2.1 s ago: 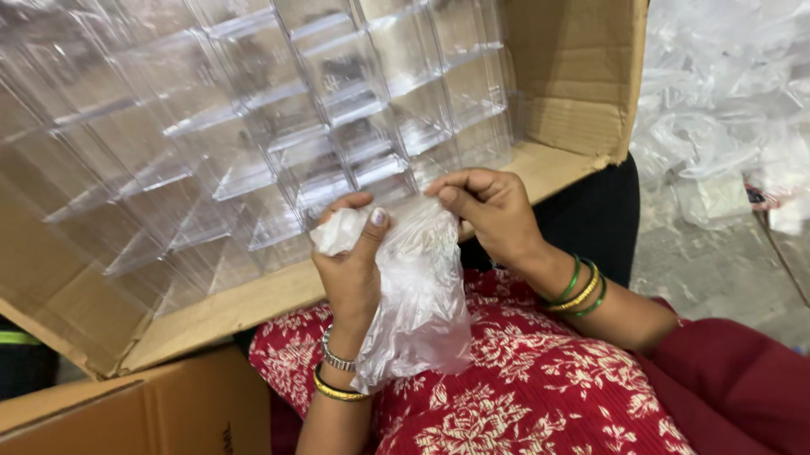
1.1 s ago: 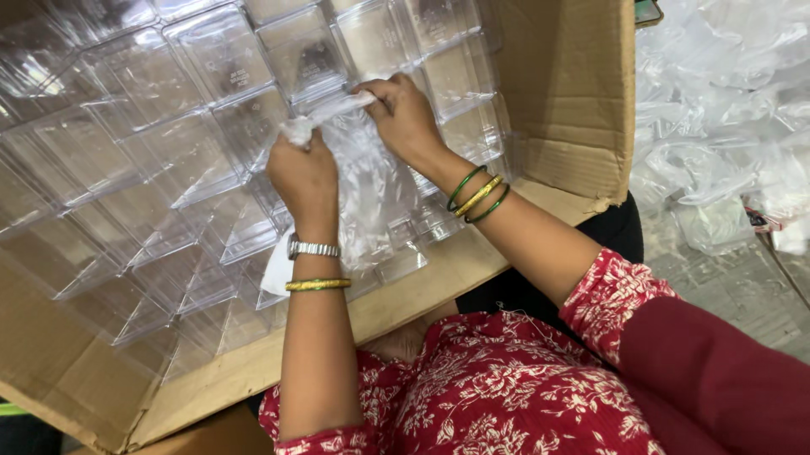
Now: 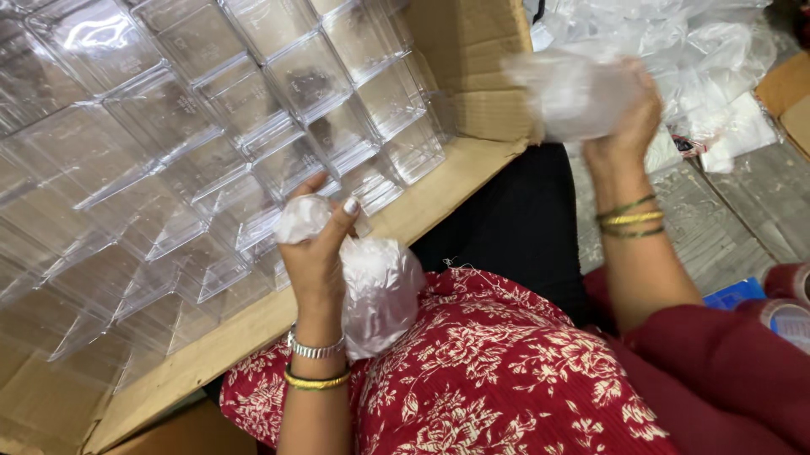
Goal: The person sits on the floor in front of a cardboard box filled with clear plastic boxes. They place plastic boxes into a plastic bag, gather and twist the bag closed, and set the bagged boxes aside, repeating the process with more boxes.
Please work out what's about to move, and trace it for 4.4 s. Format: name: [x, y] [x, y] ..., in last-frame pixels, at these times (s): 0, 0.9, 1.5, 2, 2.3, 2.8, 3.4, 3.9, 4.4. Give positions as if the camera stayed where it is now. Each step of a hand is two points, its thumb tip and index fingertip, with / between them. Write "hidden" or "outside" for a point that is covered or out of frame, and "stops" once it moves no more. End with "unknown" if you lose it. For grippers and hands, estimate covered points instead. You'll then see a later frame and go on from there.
bundle of thin plastic bags: [367, 276] [383, 289] [356, 273] [361, 281] [363, 295] [346, 266] [334, 268] [339, 302] [359, 288]
thin translucent plastic bag: hidden hidden [376, 269] [371, 253] [372, 262] [328, 236] [284, 146] [355, 190] [564, 155]
clear plastic box: hidden hidden hidden hidden hidden hidden [315, 185] [378, 203] [570, 154]
left hand: [351, 207]/[325, 177] [353, 215]/[351, 202] [317, 230]/[314, 228] [320, 234]/[318, 234] [293, 237]/[321, 241] [265, 199]/[265, 212] [272, 182]/[264, 174] [319, 195]/[327, 194] [351, 206]/[354, 204]
right hand: [640, 68]/[624, 55] [378, 213]/[375, 196] [364, 206]/[371, 195] [370, 197]/[369, 197] [375, 190]/[376, 199] [337, 150]/[347, 131] [346, 158]/[326, 149] [395, 153]/[368, 167] [580, 129]/[553, 115]

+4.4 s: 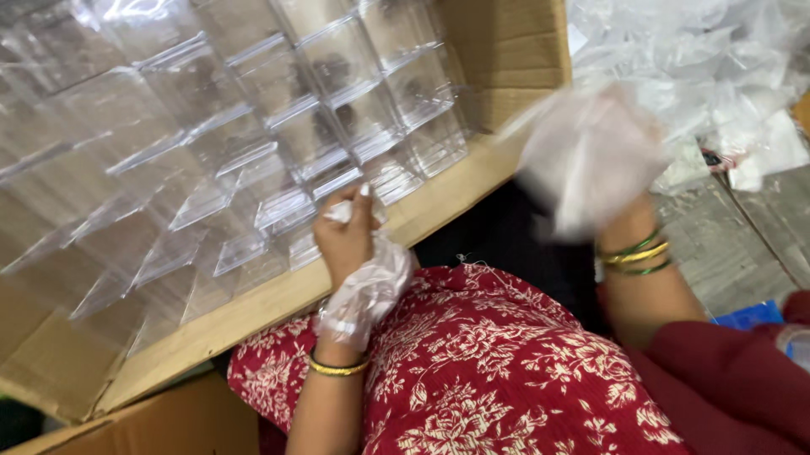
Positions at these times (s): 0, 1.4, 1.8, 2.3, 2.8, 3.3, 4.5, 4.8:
bundle of thin plastic bags: [370, 276] [343, 246] [330, 246] [382, 285] [334, 307] [317, 294] [339, 302] [338, 327]
thin translucent plastic bag: hidden [345, 305] [345, 296] [342, 300] [356, 301] [300, 209] [311, 241] [337, 276]
clear plastic box: hidden hidden hidden hidden hidden [273, 177] [318, 226] [341, 266]
left hand: [369, 194]/[371, 192] [373, 221]/[365, 223] [351, 211]/[354, 206] [352, 224]/[363, 221] [320, 285]/[318, 283] [253, 193]/[250, 206] [276, 218]/[281, 208] [336, 251]/[313, 221]
right hand: [608, 133]/[581, 117] [405, 211]/[400, 197] [410, 208]/[400, 192] [406, 201]/[403, 212] [416, 243]/[425, 226] [313, 154]/[279, 114] [333, 196]/[307, 178] [355, 215]/[329, 202]

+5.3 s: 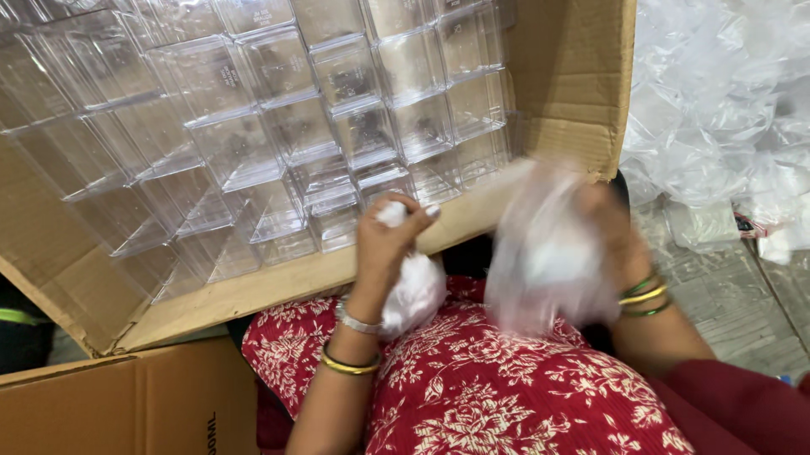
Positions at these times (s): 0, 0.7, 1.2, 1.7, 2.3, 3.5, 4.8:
bundle of thin plastic bags: [410, 281] [401, 254] [395, 232] [393, 266] [401, 276] [377, 276] [377, 285]
thin translucent plastic bag: hidden hidden hidden hidden hidden [413, 264] [431, 258]
left hand: [430, 213]/[420, 212] [381, 200]/[359, 171] [352, 204]/[344, 173] [379, 216]/[366, 200] [385, 224]/[356, 208] [363, 235]/[359, 228] [384, 207]/[392, 207]
right hand: [595, 200]/[541, 186] [675, 60]/[710, 42] [409, 268]/[402, 247] [403, 317]/[390, 281] [425, 228]/[419, 219] [457, 177]/[459, 168] [454, 193]/[431, 193]

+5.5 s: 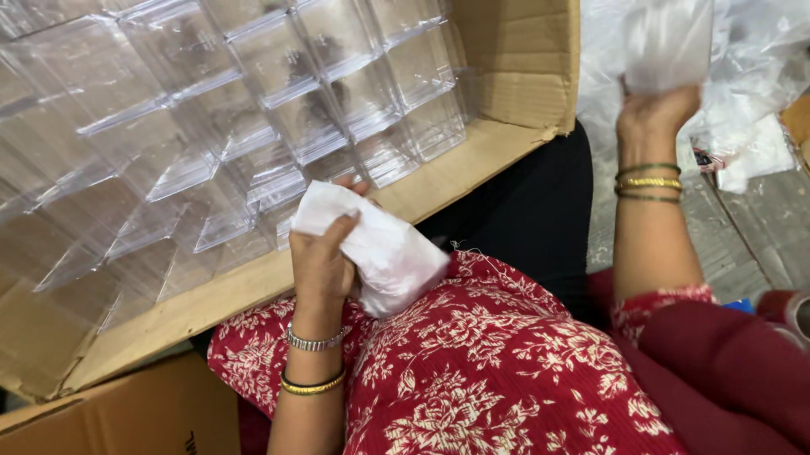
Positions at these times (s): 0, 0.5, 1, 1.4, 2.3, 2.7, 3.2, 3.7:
bundle of thin plastic bags: [377, 250] [378, 256] [359, 254] [343, 293] [313, 324] [306, 294] [304, 285] [310, 283]
thin translucent plastic bag: hidden hidden hidden [358, 257] [286, 269] [256, 207] [256, 193] [371, 253]
clear plastic box: hidden hidden hidden hidden hidden [292, 206] [299, 208] [383, 247]
left hand: [355, 214]/[347, 181] [369, 217]/[351, 200] [333, 221]/[310, 184] [335, 238]/[321, 246] [277, 277]/[282, 260] [272, 213]/[224, 198] [261, 221]/[253, 199] [299, 208]/[304, 207]
right hand: [701, 52]/[682, 37] outside [363, 211]/[362, 201] [358, 219]/[356, 212] [360, 159]/[359, 159] [332, 188]/[300, 177] [337, 175]/[318, 164] [376, 196]/[353, 197]

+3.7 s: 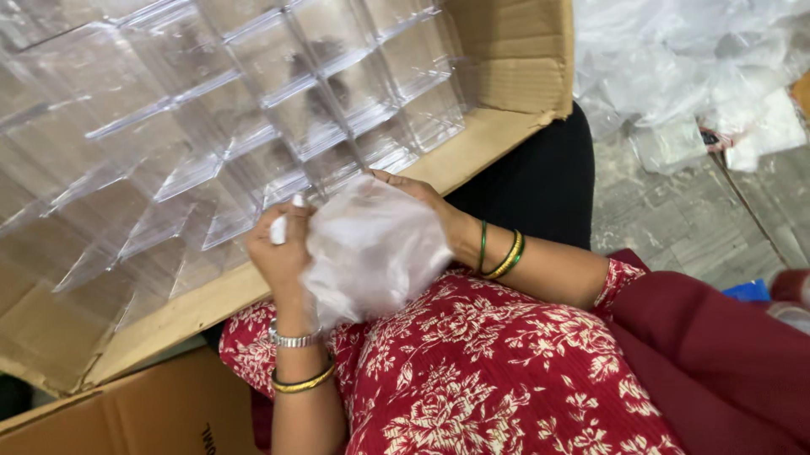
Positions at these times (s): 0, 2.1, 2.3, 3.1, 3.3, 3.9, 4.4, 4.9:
bundle of thin plastic bags: [316, 278] [359, 266] [339, 276] [361, 287] [331, 315] [295, 328] [232, 263] [87, 148]
thin translucent plastic bag: hidden hidden [351, 242] [368, 254] [340, 269] [288, 249] [227, 170] [155, 137]
clear plastic box: hidden hidden hidden hidden hidden hidden [179, 146] [138, 107]
left hand: [302, 205]/[308, 204] [347, 220]/[336, 208] [318, 227]/[302, 221] [312, 230]/[314, 233] [268, 261]/[280, 267] [222, 266]/[210, 265] [151, 186]/[103, 149] [73, 118]/[53, 102]
right hand: [377, 189]/[355, 192] [422, 158]/[404, 146] [348, 220]/[353, 209] [356, 190]/[353, 202] [358, 177]/[354, 186] [286, 198]/[241, 155] [237, 109]/[172, 33] [181, 83]/[117, 15]

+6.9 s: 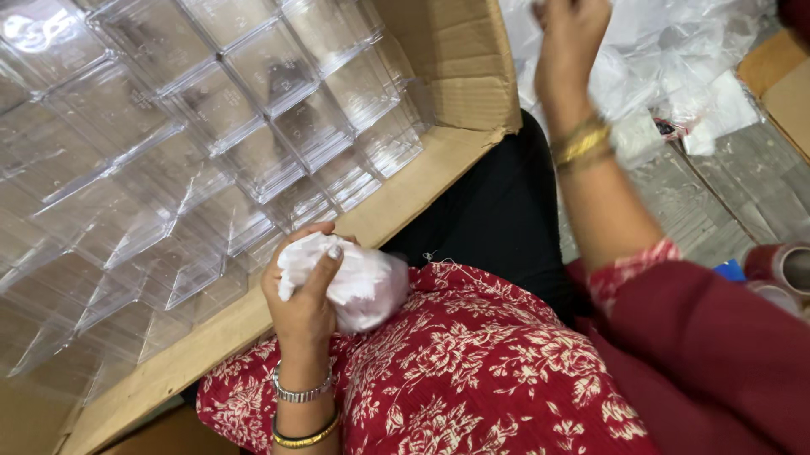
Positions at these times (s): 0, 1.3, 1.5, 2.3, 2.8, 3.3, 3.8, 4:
bundle of thin plastic bags: [348, 278] [281, 315] [293, 328] [170, 306] [236, 289] [245, 301] [283, 272] [273, 276]
thin translucent plastic bag: hidden [307, 284] [317, 274] [179, 223] [221, 232] [399, 252] outside outside
clear plastic box: hidden hidden hidden [130, 197] [213, 220] [408, 241] outside outside
left hand: [336, 249]/[326, 229] [232, 269]/[229, 266] [259, 269]/[260, 263] [89, 227]/[70, 224] [139, 232]/[144, 219] [286, 214]/[286, 208] [265, 235]/[265, 215] [262, 251]/[253, 225]

